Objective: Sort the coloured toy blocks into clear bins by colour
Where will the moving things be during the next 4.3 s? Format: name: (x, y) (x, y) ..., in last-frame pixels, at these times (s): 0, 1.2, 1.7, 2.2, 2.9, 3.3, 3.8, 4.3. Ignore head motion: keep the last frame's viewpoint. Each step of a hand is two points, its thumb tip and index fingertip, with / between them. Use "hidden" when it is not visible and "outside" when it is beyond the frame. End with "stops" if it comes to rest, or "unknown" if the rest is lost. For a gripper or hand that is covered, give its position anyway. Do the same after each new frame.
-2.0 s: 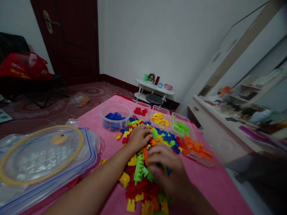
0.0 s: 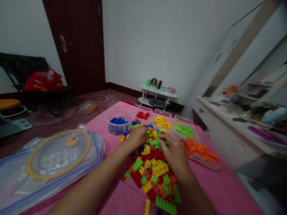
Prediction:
green block: (156, 143) (178, 131) (178, 124) hidden hidden hidden hidden hidden
small green block: hidden hidden hidden (155, 143) (156, 133) (162, 140) (187, 121) hidden
left hand: (145, 136)/(150, 131) (154, 134)/(154, 135) (154, 140)/(156, 138) (154, 147)/(155, 146) (160, 135)/(159, 130) (164, 139)/(161, 130) (156, 135)/(157, 133) (147, 136)/(150, 135)
right hand: (159, 141)/(158, 140) (172, 133)/(174, 133) (176, 126)/(177, 124) (169, 143)/(167, 138) (167, 140)/(168, 137) (158, 145)/(156, 137) (185, 123)/(189, 119) (170, 142)/(167, 132)

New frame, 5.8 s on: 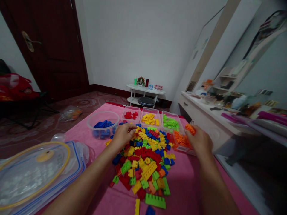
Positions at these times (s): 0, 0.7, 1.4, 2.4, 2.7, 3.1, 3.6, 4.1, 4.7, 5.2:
orange block: hidden hidden (141, 128) (139, 126) (148, 134) (152, 137) (162, 132) hidden hidden hidden
left hand: (135, 130)/(137, 128) (131, 136)/(135, 132) (140, 128)/(143, 126) (137, 127)/(138, 125) (147, 132)/(146, 129) (152, 135)/(149, 132) (146, 132)/(144, 128) (123, 138)/(122, 136) (131, 135)/(132, 132) (141, 135)/(145, 132)

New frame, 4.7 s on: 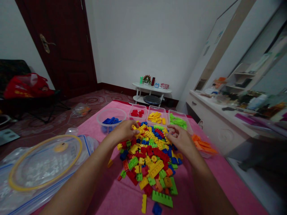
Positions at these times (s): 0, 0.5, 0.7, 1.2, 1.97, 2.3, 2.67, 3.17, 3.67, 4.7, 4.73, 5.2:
bunch of green blocks: hidden hidden hidden hidden hidden hidden (148, 130) (154, 136) (178, 118) hidden hidden hidden
long yellow block: (156, 168) (156, 168) (156, 168) (156, 168) (156, 168) (156, 168) (156, 168) (156, 168) (156, 168) (155, 145) (155, 145) (154, 135)
left hand: (138, 132)/(139, 129) (148, 133)/(152, 130) (148, 130)/(150, 126) (144, 130)/(147, 128) (133, 128)/(136, 123) (131, 130)/(137, 126) (147, 129)/(148, 123) (153, 135)/(153, 128) (152, 137)/(155, 134) unknown
right hand: (166, 134)/(166, 128) (149, 138)/(150, 132) (149, 137)/(150, 131) (149, 134)/(152, 129) (155, 139)/(154, 135) (153, 142)/(150, 139) (154, 133)/(154, 130) (151, 135)/(151, 132) (173, 117)/(174, 113) (164, 137)/(163, 133) (163, 137)/(163, 133) (158, 132)/(159, 129)

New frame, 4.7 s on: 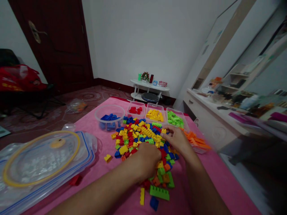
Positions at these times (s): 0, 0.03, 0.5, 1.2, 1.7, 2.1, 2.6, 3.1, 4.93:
long yellow block: (154, 142) (154, 141) (153, 131) (157, 123) hidden hidden hidden hidden hidden
small yellow block: (164, 131) (163, 131) (160, 127) (161, 119) hidden hidden hidden hidden hidden
red block: hidden hidden hidden hidden hidden hidden (157, 126) (161, 129) (138, 107)
right hand: (162, 134)/(162, 130) (162, 134)/(161, 130) (157, 129)/(158, 125) (158, 122)/(159, 118) (158, 125)/(158, 123) (160, 152)/(159, 146) (158, 128)/(159, 124) (159, 131)/(160, 129) (157, 138)/(157, 137)

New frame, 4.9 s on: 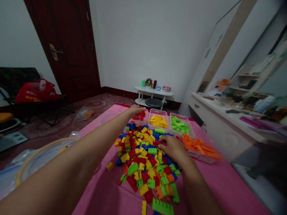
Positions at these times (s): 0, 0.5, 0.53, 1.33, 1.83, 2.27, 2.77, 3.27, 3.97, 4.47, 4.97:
handful of yellow blocks: hidden (152, 140) (152, 140) (150, 139) (154, 132) (152, 131) (151, 132) (158, 114) hidden hidden hidden
left hand: (147, 109)/(145, 110) (146, 140)/(152, 137) (146, 140)/(152, 137) (146, 139)/(149, 134) (137, 136)/(137, 136) (150, 128)/(149, 137) (147, 135)/(145, 140) (142, 131)/(140, 135) (174, 189)/(180, 167) (169, 185)/(169, 177) (143, 152)/(141, 151)
right hand: (160, 145)/(160, 144) (153, 143)/(151, 132) (152, 143)/(151, 132) (153, 142)/(154, 139) (155, 136)/(155, 132) (154, 132)/(153, 129) (150, 136)/(151, 133) (162, 113)/(164, 111) (170, 140)/(168, 140) (168, 138)/(167, 139) (168, 145)/(165, 143)

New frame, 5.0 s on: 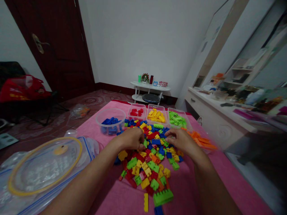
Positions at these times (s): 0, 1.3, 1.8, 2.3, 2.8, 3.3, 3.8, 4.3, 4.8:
bunch of blue blocks: hidden (161, 143) (164, 152) (160, 136) (147, 129) hidden hidden hidden hidden
long red block: hidden hidden hidden hidden hidden hidden hidden (136, 172) (136, 163)
left hand: (143, 148)/(141, 147) (141, 140)/(144, 137) (144, 130)/(142, 132) (154, 127)/(157, 134) (150, 123)/(150, 125) (128, 124)/(127, 119) (132, 136)/(136, 134) (136, 127)/(137, 123) (136, 121)/(137, 117)
right hand: (167, 139)/(164, 137) (163, 145)/(162, 142) (168, 158)/(164, 151) (158, 140)/(158, 133) (157, 132)/(158, 122) (149, 142)/(147, 138) (147, 157)/(144, 153) (138, 177)/(133, 174) (138, 166)/(136, 166)

